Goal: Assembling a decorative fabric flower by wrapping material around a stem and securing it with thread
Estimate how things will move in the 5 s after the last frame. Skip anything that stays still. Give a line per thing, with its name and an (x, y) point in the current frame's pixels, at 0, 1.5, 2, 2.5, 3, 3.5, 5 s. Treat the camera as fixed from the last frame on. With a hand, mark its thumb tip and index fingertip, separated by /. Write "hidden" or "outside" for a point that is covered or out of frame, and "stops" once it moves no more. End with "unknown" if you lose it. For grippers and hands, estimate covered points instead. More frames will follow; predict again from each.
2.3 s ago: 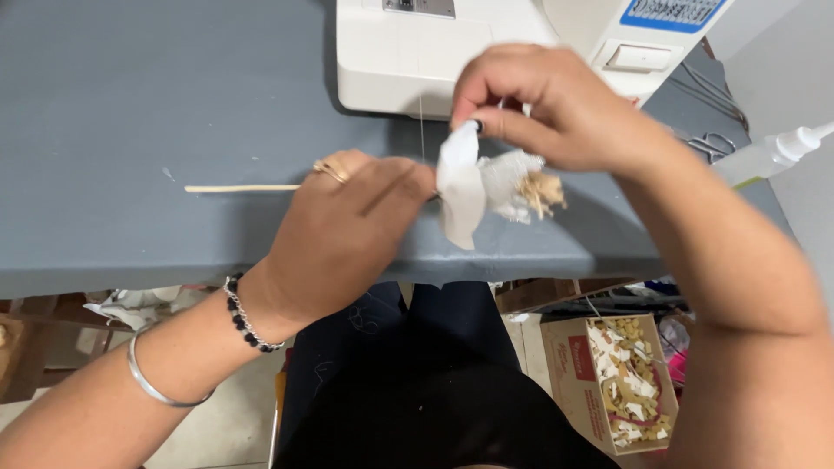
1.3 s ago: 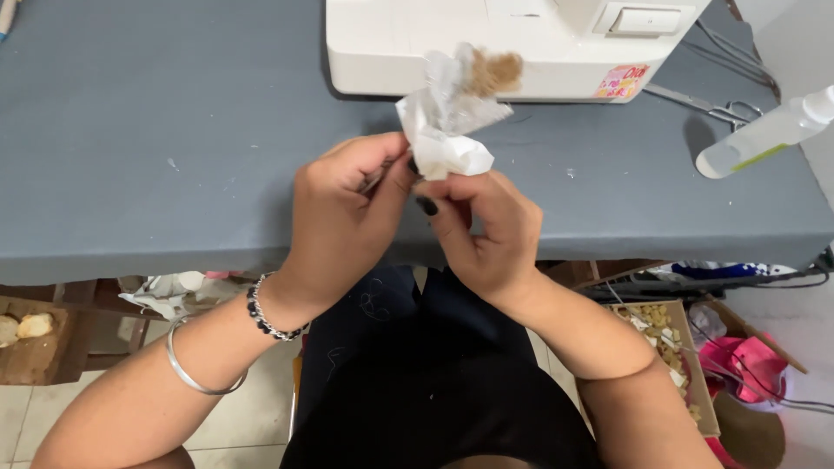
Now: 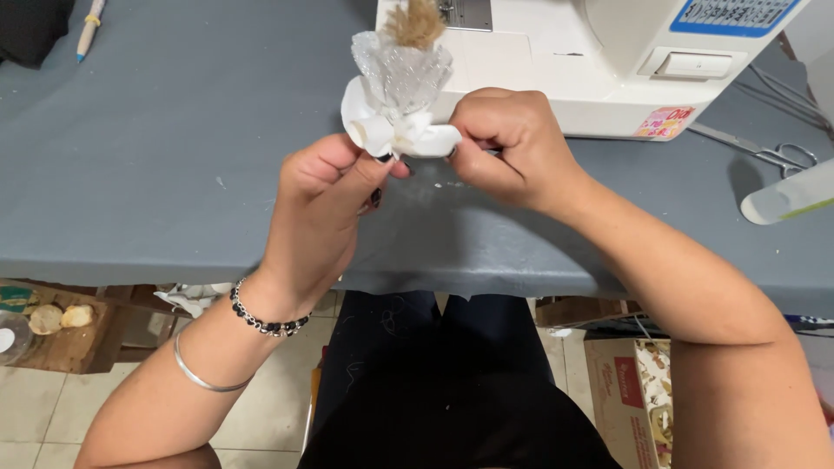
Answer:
white fabric flower with jute center on a wooden stick: (397, 107) (461, 97) (449, 64) (410, 16) (482, 94) (471, 189) (473, 91)
thin white sewing thread: hidden (449, 144) (449, 124) (434, 112) (444, 110) (455, 108) hidden
left hand: (385, 153)/(400, 166) (418, 113)/(395, 136) (413, 90)/(373, 127) (388, 61)/(396, 90) (436, 118)/(446, 159) (379, 177)/(402, 205) (436, 126)/(437, 163)
right hand: (458, 143)/(486, 160) (472, 152)/(478, 152) (478, 134)/(484, 133) (472, 123)/(500, 154) (491, 105)/(486, 98) (473, 77)/(519, 78) (503, 104)/(491, 123)

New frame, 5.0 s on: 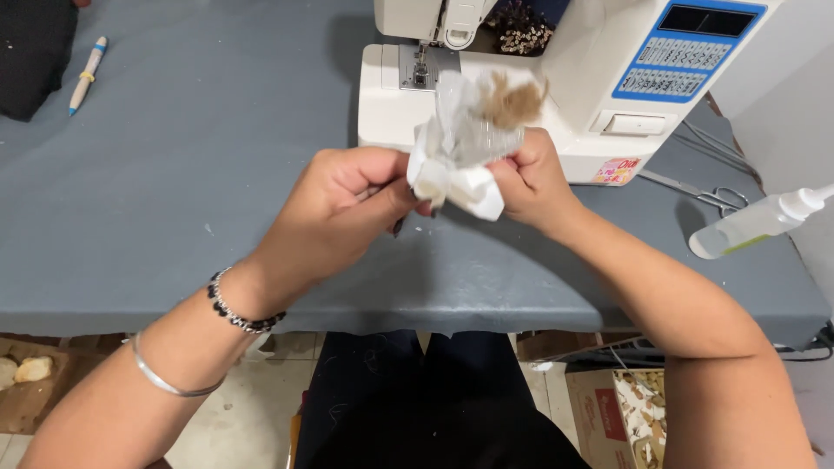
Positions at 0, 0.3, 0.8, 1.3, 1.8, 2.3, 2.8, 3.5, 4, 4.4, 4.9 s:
white fabric flower with jute center on a wooden stick: (460, 154) (467, 286) (418, 181) (421, 96) (470, 154) (442, 241) (422, 116) (445, 143) (422, 148) (426, 152) (439, 157)
left hand: (429, 183)/(429, 214) (404, 260)/(420, 273) (352, 193)/(357, 208) (387, 133)/(389, 166) (435, 187)/(428, 222) (378, 236)/(375, 262) (373, 144)/(342, 170) (417, 180)/(418, 209) (403, 193)/(414, 208) (404, 188)/(420, 198) (435, 208)/(411, 221)
right hand: (483, 158)/(473, 173) (458, 149)/(499, 157) (449, 173)/(501, 188) (464, 216)/(500, 236) (490, 167)/(511, 200) (449, 168)/(499, 164) (433, 202)/(484, 207) (461, 176)/(449, 188) (439, 177)/(436, 196) (456, 156)/(478, 183) (464, 153)/(479, 185)

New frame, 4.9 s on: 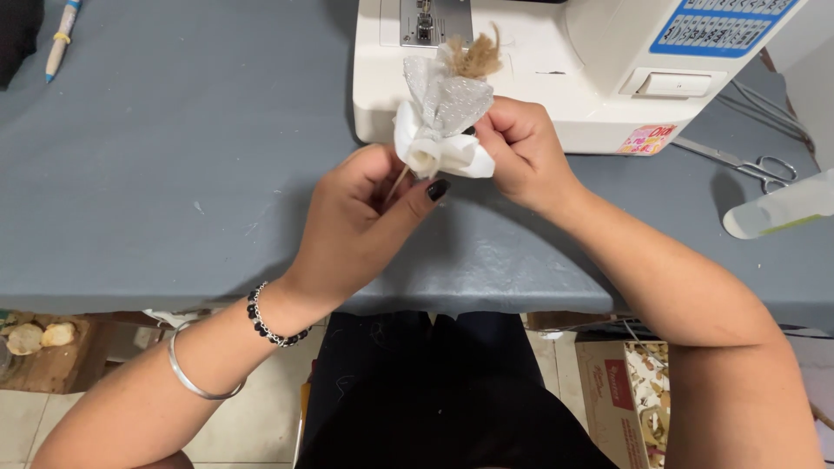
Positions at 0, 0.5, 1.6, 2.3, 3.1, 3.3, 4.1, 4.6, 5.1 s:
white fabric flower with jute center on a wooden stick: (443, 125) (453, 119) (442, 226) (416, 201) (412, 194) (416, 191) (399, 249) (396, 257) (404, 249)
left hand: (437, 186)/(410, 201) (428, 163)/(398, 209) (409, 257)/(407, 277) (395, 246)/(368, 213) (396, 236)/(393, 207) (403, 230)/(398, 201) (372, 278)/(387, 250) (374, 285)/(382, 254) (389, 274)/(396, 245)
right hand: (472, 119)/(489, 155) (481, 130)/(506, 160) (445, 266)/(436, 200) (429, 235)/(469, 100) (430, 207)/(434, 161) (440, 200)/(439, 155) (446, 242)/(422, 213) (443, 247)/(436, 241) (445, 247)/(447, 242)

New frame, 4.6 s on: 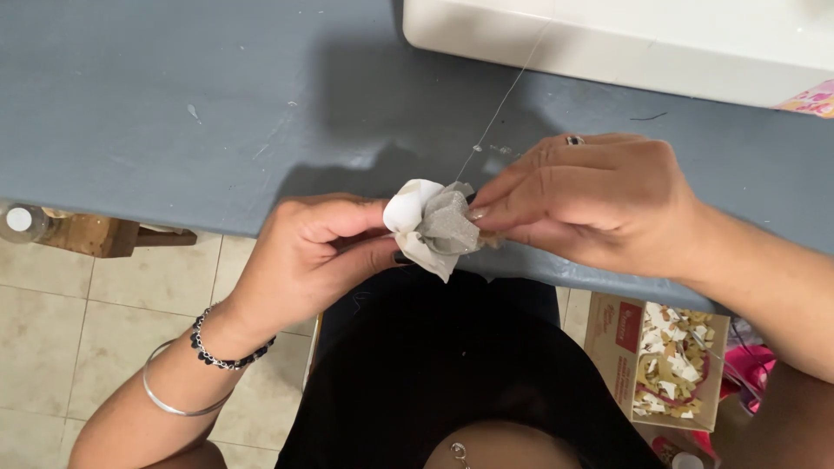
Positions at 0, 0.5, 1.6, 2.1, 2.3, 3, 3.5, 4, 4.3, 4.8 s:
white fabric flower with jute center on a wooden stick: (433, 227) (445, 216) (426, 231) (429, 236) (432, 241) (429, 268) (423, 247) (428, 252) (414, 257) (416, 274)
left hand: (401, 248)/(415, 213) (421, 240)/(435, 207) (401, 264)/(398, 227) (411, 266)/(417, 237) (416, 269)/(423, 244) (411, 277)/(406, 261) (399, 272)/(398, 242) (404, 280)/(400, 245) (393, 284)/(401, 256) (413, 289)/(412, 260)
right hand: (499, 233)/(491, 221) (499, 224)/(503, 220) (462, 271)/(478, 261) (456, 255)/(470, 260) (465, 267)/(466, 268) (446, 288)/(478, 276) (453, 323)/(451, 297) (479, 300)/(461, 291) (452, 300)/(463, 238) (456, 296)/(462, 262)

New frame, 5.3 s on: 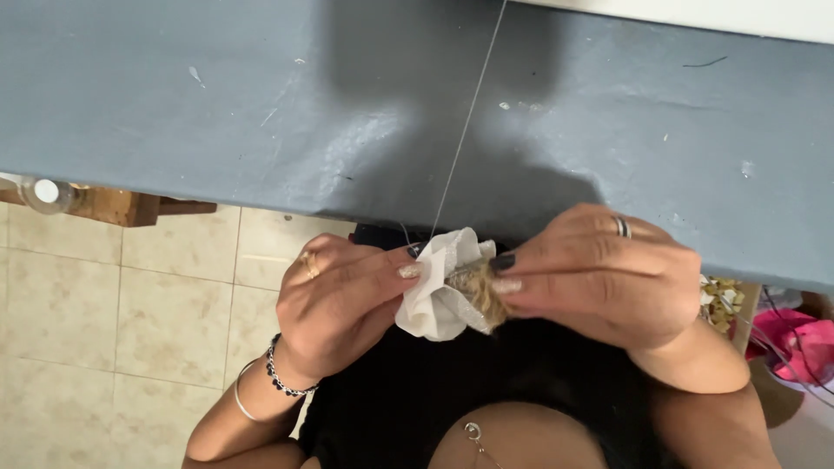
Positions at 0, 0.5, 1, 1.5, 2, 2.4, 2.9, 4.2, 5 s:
white fabric flower with jute center on a wooden stick: (446, 284) (375, 271) (434, 293) (441, 285) (440, 283) (442, 282) (417, 281) (411, 255) (432, 231)
left hand: (412, 282)/(410, 274) (372, 276)/(354, 263) (403, 271)/(404, 272) (409, 270)/(411, 252) (405, 274)/(412, 259) (402, 273)/(411, 254) (382, 254)/(379, 246) (389, 260)/(387, 243) (400, 248)/(406, 215)
right hand: (503, 308)/(511, 287) (478, 228)/(456, 216) (475, 227)/(446, 228) (465, 261)/(452, 240) (449, 269)/(431, 230) (458, 219)/(430, 224) (466, 223)/(438, 225) (498, 228)/(474, 195) (476, 254)/(480, 255)

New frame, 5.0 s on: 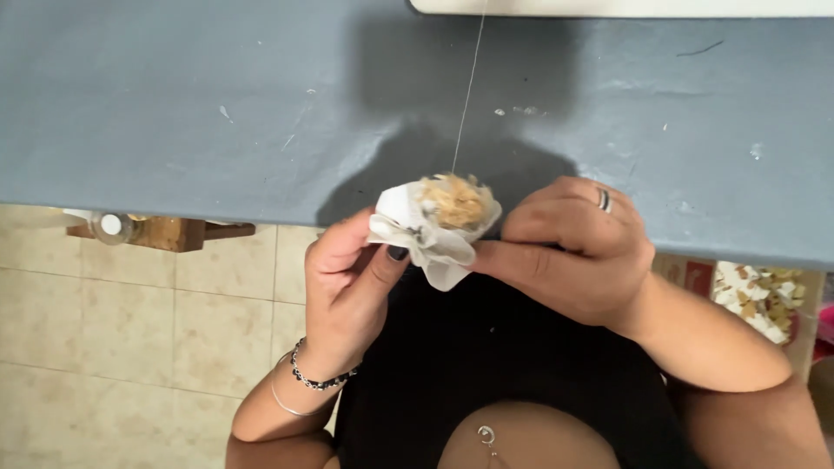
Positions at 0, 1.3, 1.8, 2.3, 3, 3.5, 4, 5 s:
white fabric flower with jute center on a wooden stick: (430, 229) (436, 219) (421, 207) (307, 76) outside (461, 166) outside outside
thin white sewing thread: (469, 94) (469, 94) (469, 94) (451, 76) (425, 50) (422, 62) (381, 71) hidden
left hand: (403, 247)/(408, 217) (384, 255)/(410, 177) (391, 231)/(396, 198) (276, 135)/(297, 113) (292, 55)/(310, 44) (423, 164)/(429, 150) (370, 19)/outside (332, 19)/outside
right hand: (469, 247)/(473, 248) (467, 242)/(501, 181) (448, 238)/(465, 174) (419, 98)/(414, 90) (469, 54)/(490, 97) (431, 11)/(432, 5) (398, 76)/(450, 101) (464, 23)/(474, 86)

